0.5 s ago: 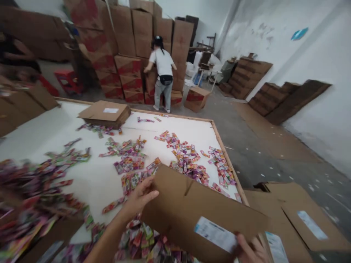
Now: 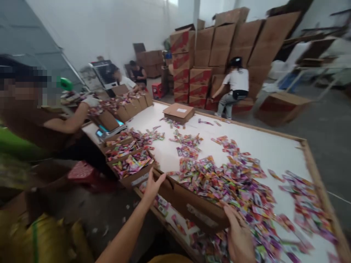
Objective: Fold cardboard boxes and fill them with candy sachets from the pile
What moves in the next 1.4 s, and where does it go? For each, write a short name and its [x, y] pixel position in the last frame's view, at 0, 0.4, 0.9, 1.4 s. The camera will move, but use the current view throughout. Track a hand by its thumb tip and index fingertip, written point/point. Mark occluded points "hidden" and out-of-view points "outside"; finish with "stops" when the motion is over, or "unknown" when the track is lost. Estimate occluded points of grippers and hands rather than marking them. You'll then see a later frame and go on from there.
brown cardboard box with white label: [189, 205] [167, 198] [157, 203] [163, 207]
right hand: [227, 208]/[223, 205] [184, 203]/[194, 193] [155, 218]/[171, 186] [156, 217]/[161, 219]

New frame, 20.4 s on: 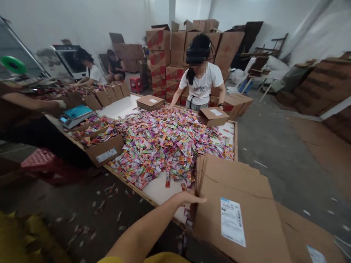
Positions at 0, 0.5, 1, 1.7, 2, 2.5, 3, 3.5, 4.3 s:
brown cardboard box with white label: hidden [190, 172] [153, 171] [153, 173] [154, 171] [157, 168] [153, 173] [158, 176] [159, 177]

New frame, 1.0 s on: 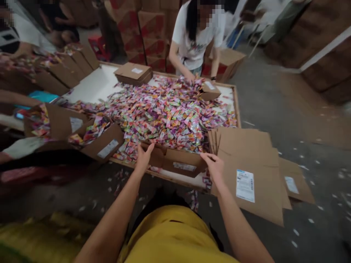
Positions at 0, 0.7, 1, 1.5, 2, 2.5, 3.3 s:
brown cardboard box with white label: [177, 160] [176, 161] [177, 159] [173, 152] [176, 161] [180, 162] [182, 162]
left hand: [152, 146]/[147, 144] [149, 159]/[148, 149] [158, 156]/[158, 145] unknown
right hand: [202, 154]/[203, 155] [197, 151]/[199, 159] [201, 152]/[197, 157] [185, 167]/[197, 156] [189, 160]/[201, 144] [189, 176]/[191, 163] [188, 158]/[190, 157]

